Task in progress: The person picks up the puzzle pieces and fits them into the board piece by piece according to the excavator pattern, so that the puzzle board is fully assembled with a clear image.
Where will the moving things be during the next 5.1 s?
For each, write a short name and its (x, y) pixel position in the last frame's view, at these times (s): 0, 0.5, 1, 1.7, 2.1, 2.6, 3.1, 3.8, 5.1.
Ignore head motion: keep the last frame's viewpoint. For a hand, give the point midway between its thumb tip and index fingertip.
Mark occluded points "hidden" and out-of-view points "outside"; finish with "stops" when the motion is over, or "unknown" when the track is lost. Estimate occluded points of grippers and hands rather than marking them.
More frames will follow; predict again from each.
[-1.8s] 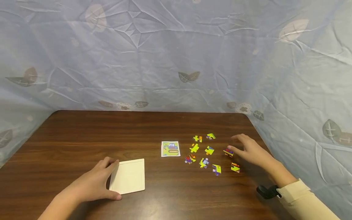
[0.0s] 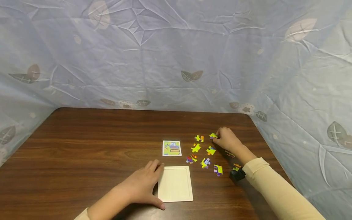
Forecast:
yellow-green corner puzzle piece with excavator arm: (213, 136) (213, 136) (205, 134) (198, 140) (182, 159) (170, 177) (165, 176) stops
right hand: (214, 138) (214, 137) (206, 136) (200, 142) (185, 159) (173, 177) (168, 177) (167, 175) (168, 175)

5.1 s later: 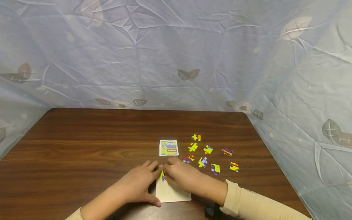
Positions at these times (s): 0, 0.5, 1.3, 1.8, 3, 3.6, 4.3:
green and lavender puzzle piece with cab window: (202, 163) (202, 163) (202, 163) (203, 163) (212, 148) (208, 150) (181, 160)
right hand: (165, 175) (177, 166) (202, 162) (204, 162) (215, 149) (210, 151) (183, 161)

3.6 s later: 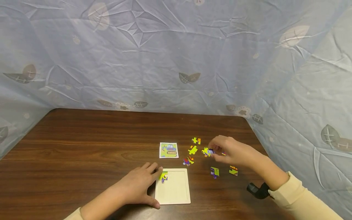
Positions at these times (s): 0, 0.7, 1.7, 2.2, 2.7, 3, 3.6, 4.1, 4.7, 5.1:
green and lavender puzzle piece with cab window: (208, 152) (181, 161) (171, 174) (171, 173) (171, 173) (170, 173) (170, 174) (170, 173) (173, 174) (173, 174)
right hand: (210, 153) (183, 163) (174, 175) (174, 175) (174, 175) (174, 175) (174, 176) (173, 176) (191, 168) (212, 171)

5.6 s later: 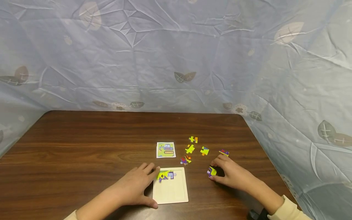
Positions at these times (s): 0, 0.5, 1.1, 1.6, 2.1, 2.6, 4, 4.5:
green and purple corner puzzle piece: (212, 172) (212, 171) (212, 172) (216, 162) (218, 158) (204, 164) (179, 175) (178, 176)
right hand: (209, 172) (212, 173) (214, 173) (218, 163) (221, 161) (206, 164) (179, 175) (180, 176)

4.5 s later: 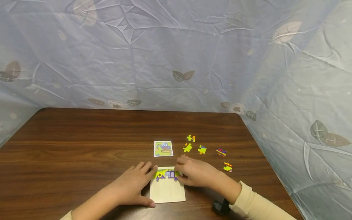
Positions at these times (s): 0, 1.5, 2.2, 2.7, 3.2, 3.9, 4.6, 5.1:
yellow-green puzzle piece with orange end: (191, 138) (191, 138) (191, 138) (195, 139) (195, 139) (196, 141) (198, 140) (203, 133)
right hand: (177, 175) (177, 171) (191, 137) (195, 140) (196, 140) (196, 139) (198, 140) (204, 135)

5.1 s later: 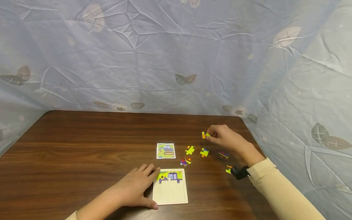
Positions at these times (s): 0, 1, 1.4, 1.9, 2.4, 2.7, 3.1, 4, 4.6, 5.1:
yellow-green puzzle piece with orange end: (206, 135) (199, 139) (183, 153) (169, 169) (160, 182) (160, 178) (161, 178) (159, 187) stops
right hand: (206, 137) (200, 141) (185, 155) (172, 171) (164, 182) (164, 183) (161, 180) (162, 187) stops

